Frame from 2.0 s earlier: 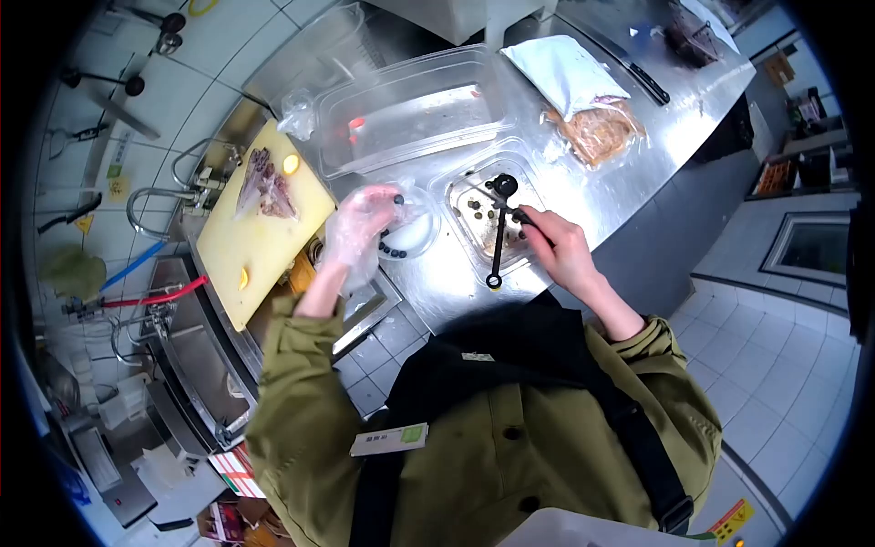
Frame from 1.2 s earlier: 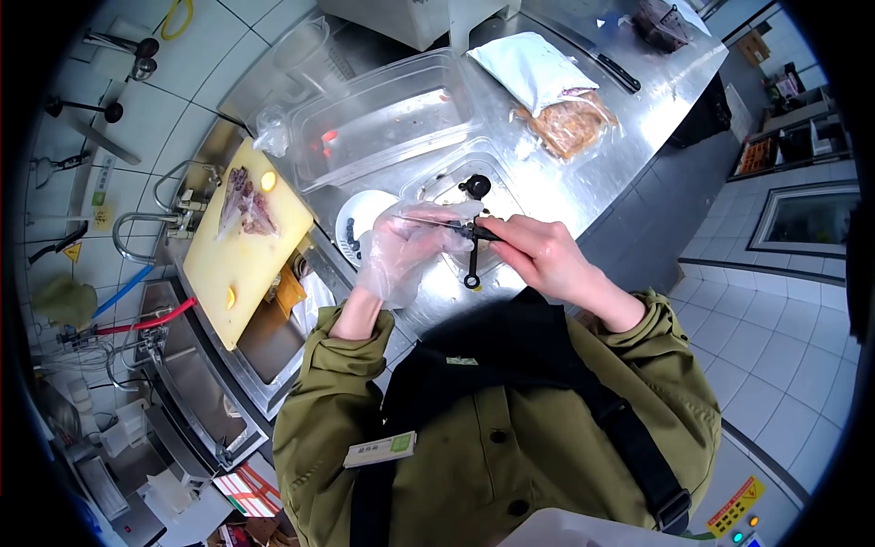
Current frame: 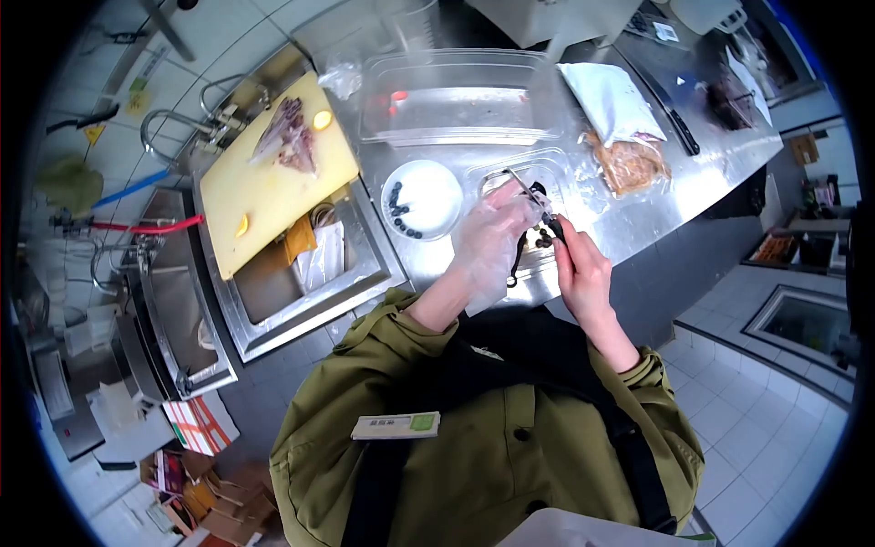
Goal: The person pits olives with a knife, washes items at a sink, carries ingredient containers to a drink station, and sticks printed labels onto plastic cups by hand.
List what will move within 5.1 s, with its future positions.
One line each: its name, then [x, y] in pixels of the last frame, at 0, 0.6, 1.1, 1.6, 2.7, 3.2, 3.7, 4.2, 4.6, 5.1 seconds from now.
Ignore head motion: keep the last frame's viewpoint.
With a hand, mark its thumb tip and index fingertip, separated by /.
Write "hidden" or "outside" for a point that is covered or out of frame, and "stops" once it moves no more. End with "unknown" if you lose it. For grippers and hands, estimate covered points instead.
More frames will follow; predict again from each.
small black-handled paring knife: [543, 212] [541, 210] [547, 211] [539, 222] [570, 217] [568, 232] [556, 225] [564, 233] [558, 220] [550, 228]
small dark olive: hidden hidden hidden [487, 182] [509, 181] [518, 184] [521, 187] hidden hidden hidden
left hand: [529, 203]/[533, 177] [428, 244]/[438, 231] [438, 220]/[450, 209] [477, 202]/[483, 175] [513, 190]/[515, 172] [508, 195]/[517, 173] [518, 190]/[524, 175] [414, 204]/[421, 194] [412, 235]/[426, 235] [434, 213]/[449, 197]
right hand: [558, 245]/[561, 217] [556, 231]/[556, 212] [559, 232]/[560, 214] [554, 248]/[554, 220] [583, 248]/[589, 216] [578, 257]/[584, 225] [576, 257]/[582, 223] [573, 253]/[575, 233] [569, 240]/[571, 222] [561, 250]/[564, 227]

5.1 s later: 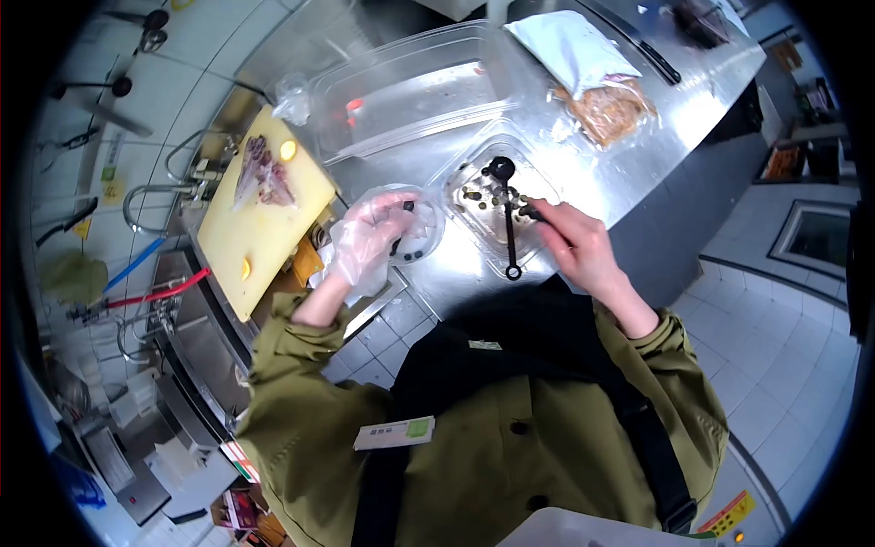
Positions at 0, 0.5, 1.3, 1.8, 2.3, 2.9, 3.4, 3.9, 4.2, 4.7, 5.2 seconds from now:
small black-handled paring knife: [524, 208] [529, 218] [526, 231] [533, 212] [525, 214] [532, 198] [538, 191] [511, 237] [520, 242] [533, 219] [522, 224]
small dark olive: [407, 205] [470, 193] [510, 221] [475, 185] [494, 196] hidden hidden hidden hidden hidden hidden
small dark olive: hidden hidden hidden hidden hidden hidden hidden [447, 220] [462, 224] [449, 205] [472, 198]
left hand: [405, 220]/[416, 200] [456, 210]/[466, 184] [485, 232]/[495, 210] [465, 199]/[472, 171] [488, 201]/[495, 181] [415, 266]/[419, 256] [414, 241]/[418, 235] [436, 236]/[434, 209] [459, 244]/[461, 216] [444, 217]/[438, 199] [460, 216]/[464, 195]
right hand: [541, 229]/[537, 204] [550, 244]/[543, 214] [553, 252]/[540, 223] [556, 236]/[550, 203] [544, 233]/[540, 203] [550, 217]/[545, 196] [555, 213]/[552, 193] [537, 257]/[528, 228] [548, 262]/[541, 233] [563, 250]/[558, 218] [545, 249]/[542, 218]

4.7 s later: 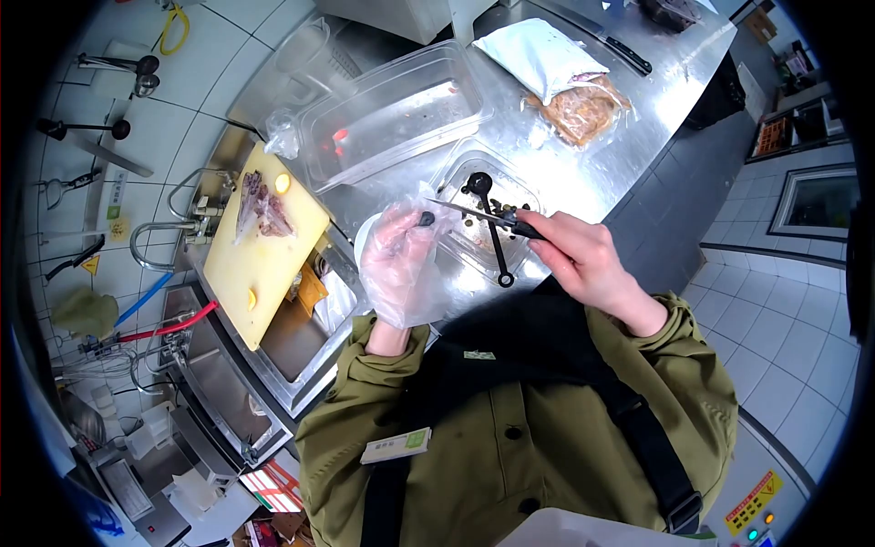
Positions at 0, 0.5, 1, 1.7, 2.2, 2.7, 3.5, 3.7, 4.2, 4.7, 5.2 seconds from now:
small dark olive: [425, 219] [443, 209] [456, 205] [470, 204] hidden hidden hidden hidden hidden hidden hidden
small dark olive: hidden hidden hidden hidden hidden hidden [450, 227] [456, 215] [453, 196] [455, 200] [456, 203]
small dark olive: hidden hidden hidden hidden hidden hidden hidden [444, 222] [438, 211] [433, 198] [436, 199]
left hand: [422, 230]/[414, 214] [433, 227]/[436, 207] [450, 229]/[438, 204] [470, 214]/[456, 189] [379, 240]/[393, 242] [399, 275]/[396, 262] [434, 235]/[426, 225] [432, 220]/[437, 202] [414, 199]/[441, 178] [412, 202]/[442, 187] [409, 202]/[437, 184]
right hand: [536, 248]/[525, 218] [519, 249]/[510, 219] [530, 246]/[520, 217] [533, 239]/[521, 214] [544, 232]/[530, 212] [533, 226]/[526, 209] [531, 257]/[517, 232] [539, 253]/[525, 225] [539, 243]/[523, 212] stops

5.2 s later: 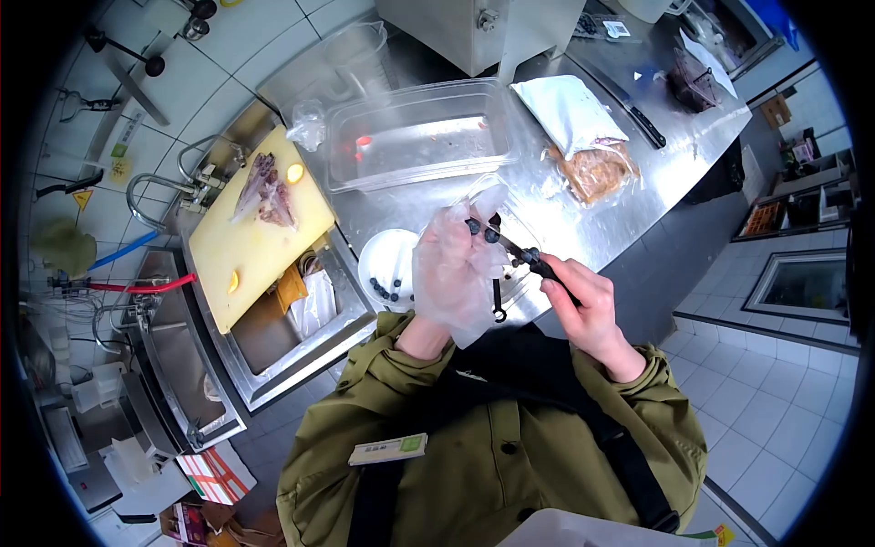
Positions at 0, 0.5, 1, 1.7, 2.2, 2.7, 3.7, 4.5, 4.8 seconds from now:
small black-handled paring knife: [525, 256] [523, 258] [526, 244] [509, 259] [511, 259] [508, 250] [512, 249] [518, 282] [502, 271]
small dark olive: [473, 226] [470, 235] [453, 227] [463, 229] [464, 232] [481, 232] hidden hidden hidden
left hand: [451, 223]/[474, 212] [457, 230]/[471, 225] [438, 213]/[454, 205] [443, 214]/[463, 194] [450, 219]/[465, 197] [447, 213]/[479, 194] [391, 279]/[396, 271] [454, 277]/[464, 257] [469, 272]/[476, 254]
right hand: [547, 283]/[545, 256] [545, 281]/[538, 253] [551, 279]/[549, 251] [531, 289]/[531, 261] [533, 288]/[532, 260] [526, 278]/[526, 250] [529, 269]/[529, 251] [539, 306]/[532, 281] [523, 292]/[516, 265]

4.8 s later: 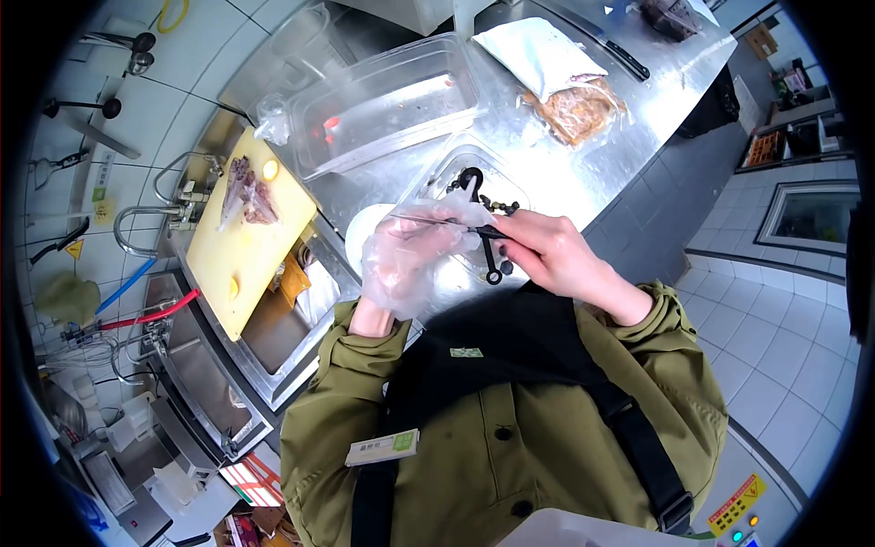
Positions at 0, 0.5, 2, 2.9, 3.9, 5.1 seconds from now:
small black-handled paring knife: [479, 230] [464, 201] [508, 213] [498, 285] [470, 211] [564, 181]
left hand: [443, 237]/[448, 216] [397, 203]/[396, 185] [487, 225]/[492, 208] [245, 218]/[271, 182] [343, 191]/[349, 194] [366, 269]/[370, 263]
right hand: [506, 249]/[492, 222] [492, 218]/[478, 192] [534, 223]/[526, 213] [518, 286]/[511, 275] [443, 238]/[436, 218] [532, 208]/[528, 196]

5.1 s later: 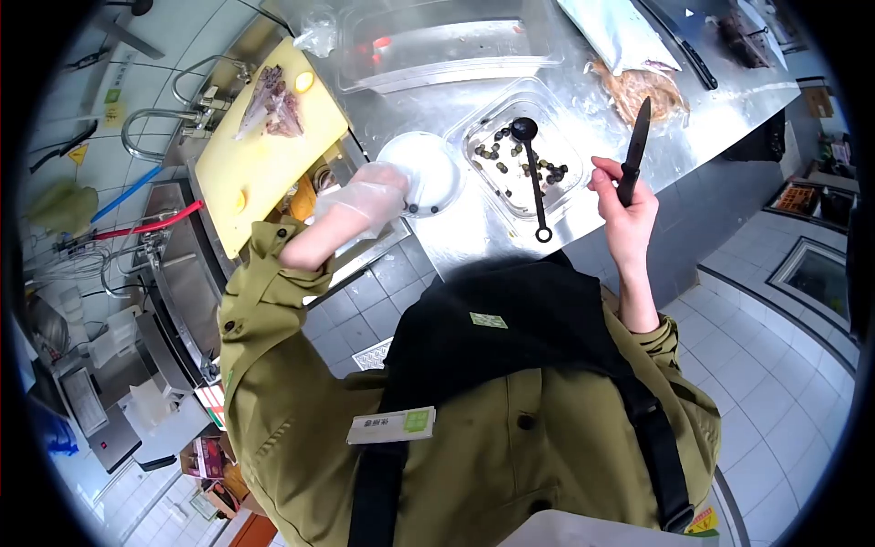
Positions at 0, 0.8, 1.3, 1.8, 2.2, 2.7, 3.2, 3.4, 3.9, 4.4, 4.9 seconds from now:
small black-handled paring knife: [633, 157] [429, 214] [423, 196] [381, 174] [383, 180] [413, 154] [433, 87] [410, 161] [394, 192] [424, 171] [444, 130]
round white plastic bowl: [418, 174] [421, 178] [379, 170] [346, 127] [337, 137] [346, 108] [356, 101] [346, 129] [342, 149] [363, 125] [364, 85]
left hand: [392, 200]/[398, 195] [405, 184]/[405, 172] [349, 180]/[344, 167] [323, 134]/[355, 91] [313, 138]/[342, 92] [297, 139]/[312, 93] [311, 138]/[338, 104] [298, 142]/[315, 108] [335, 132]/[357, 104] [325, 133]/[348, 102] [340, 115]/[359, 91]
right hand: [594, 175]/[592, 161] [441, 239]/[443, 205] [420, 198]/[464, 145] [383, 172]/[389, 119] [398, 167]/[375, 121] [395, 159]/[389, 100] [390, 140]/[417, 95] [386, 177]/[391, 124] [401, 182]/[368, 142] [416, 174]/[400, 122] [405, 148]/[407, 90]

